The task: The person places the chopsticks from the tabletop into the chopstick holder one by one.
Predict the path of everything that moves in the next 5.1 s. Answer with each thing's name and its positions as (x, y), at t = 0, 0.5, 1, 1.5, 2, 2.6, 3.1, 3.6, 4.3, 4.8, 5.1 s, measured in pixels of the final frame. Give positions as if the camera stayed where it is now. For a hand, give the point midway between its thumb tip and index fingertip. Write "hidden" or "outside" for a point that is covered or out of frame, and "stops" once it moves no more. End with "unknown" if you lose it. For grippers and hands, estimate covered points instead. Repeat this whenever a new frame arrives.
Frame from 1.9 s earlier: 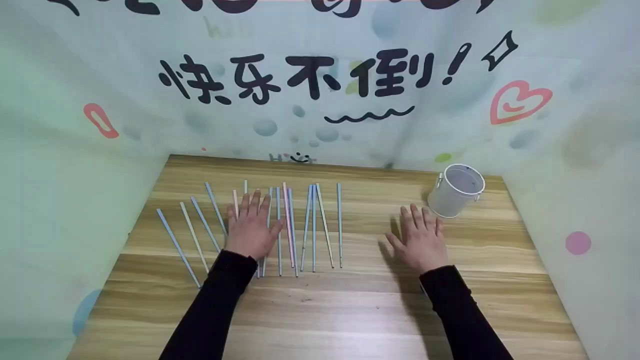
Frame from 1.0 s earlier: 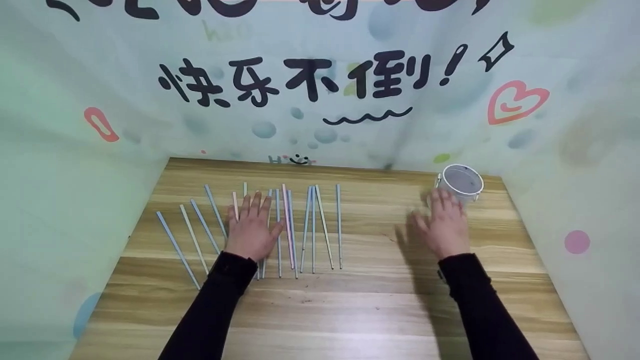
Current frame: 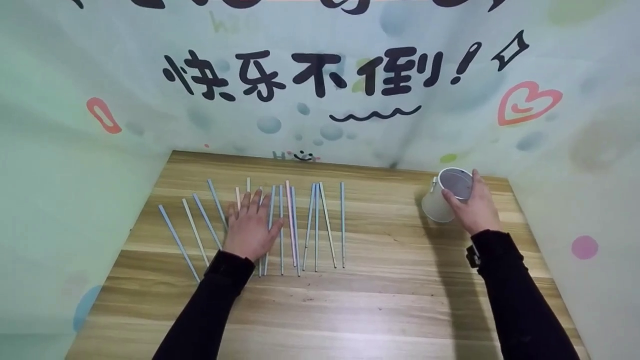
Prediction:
white cylindrical chopstick holder: (447, 195) (409, 211) (386, 225) (381, 231) stops
blue chopstick: (179, 244) (179, 244) (179, 244) (179, 244) (179, 244) (179, 244) (179, 244) (179, 244) (210, 248) (209, 242) (217, 228)
right hand: (459, 174) (417, 190) (391, 206) (385, 215) stops

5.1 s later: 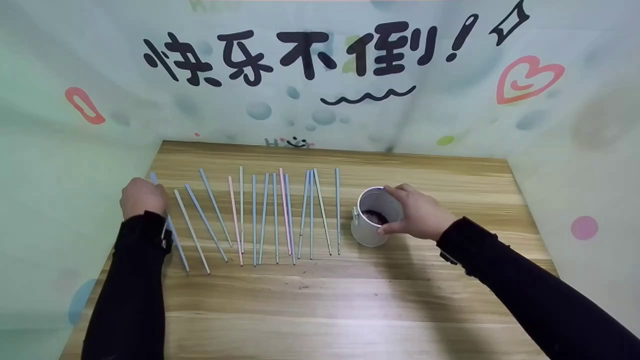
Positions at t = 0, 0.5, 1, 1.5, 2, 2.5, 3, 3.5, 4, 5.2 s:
blue chopstick: (170, 223) (190, 187) (223, 164) (257, 153) (290, 144) (318, 145) (334, 149) (346, 155) (356, 175) (360, 186)
left hand: (157, 190) (169, 147) (201, 122) (233, 113) (262, 105) (292, 105) (312, 108) (326, 114) (345, 140) (353, 162)

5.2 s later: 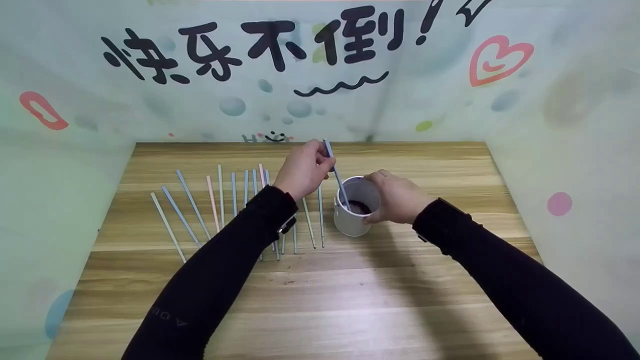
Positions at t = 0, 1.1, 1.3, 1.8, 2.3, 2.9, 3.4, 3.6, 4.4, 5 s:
blue chopstick: (338, 177) (356, 171) stops
pale green chopstick: (172, 234) (172, 234) (172, 234) (172, 234) (172, 234) (165, 224) (167, 223) (166, 226) (163, 229) (149, 210)
left hand: (330, 153) (242, 161) (222, 164) (186, 170) (156, 182) (153, 202) (154, 200) (154, 201) (152, 204) (139, 184)

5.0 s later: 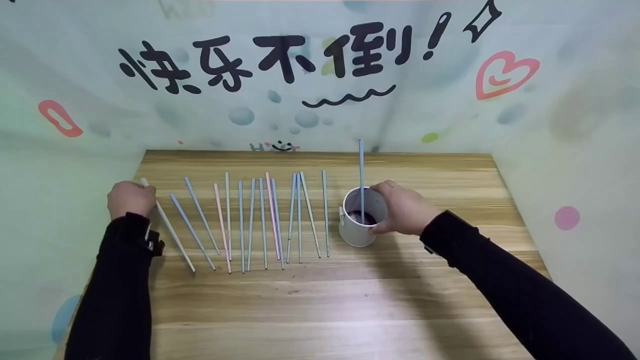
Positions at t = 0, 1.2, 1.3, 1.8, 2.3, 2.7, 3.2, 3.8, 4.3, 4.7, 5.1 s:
pale green chopstick: (169, 226) (225, 175) (231, 172) (258, 159) (282, 149) (300, 144) (313, 143) (323, 148) (337, 168) (344, 176) (349, 183)
left hand: (149, 190) (197, 131) (203, 128) (233, 116) (256, 103) (275, 99) (290, 99) (303, 103) (321, 125) (334, 139) (341, 147)

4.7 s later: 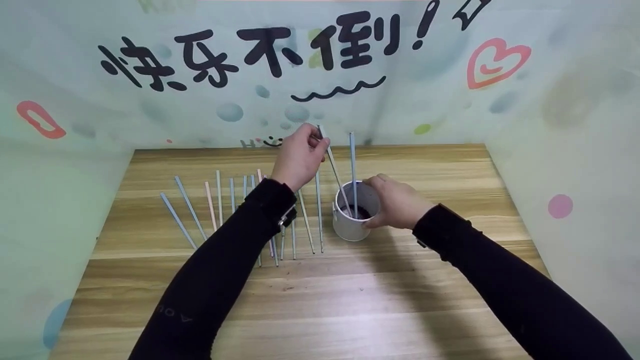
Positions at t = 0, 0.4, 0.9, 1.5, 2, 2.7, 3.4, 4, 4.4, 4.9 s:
blue chopstick: (184, 230) (184, 230) (184, 230) (184, 230) (184, 230) (184, 230) (188, 233) (188, 233) (174, 239) (173, 227)
left hand: (324, 133) (332, 141) (334, 145) (281, 142) (200, 155) (164, 193) (171, 204) (172, 207) (171, 204) (165, 197)

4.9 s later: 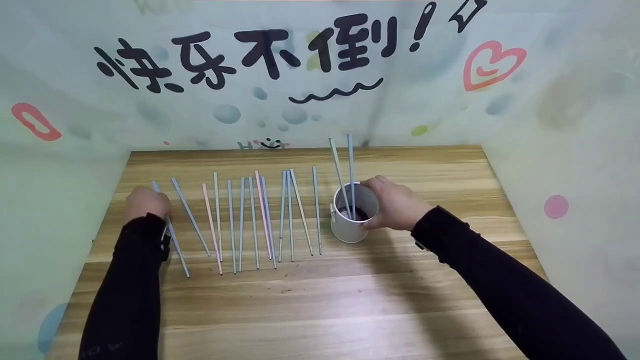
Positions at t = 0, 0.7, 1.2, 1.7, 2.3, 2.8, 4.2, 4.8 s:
blue chopstick: (171, 230) (172, 203) (188, 180) (194, 173) (205, 159) (243, 146) (310, 152) (326, 168)
left hand: (162, 200) (146, 161) (161, 138) (168, 129) (179, 115) (218, 105) (288, 110) (310, 126)

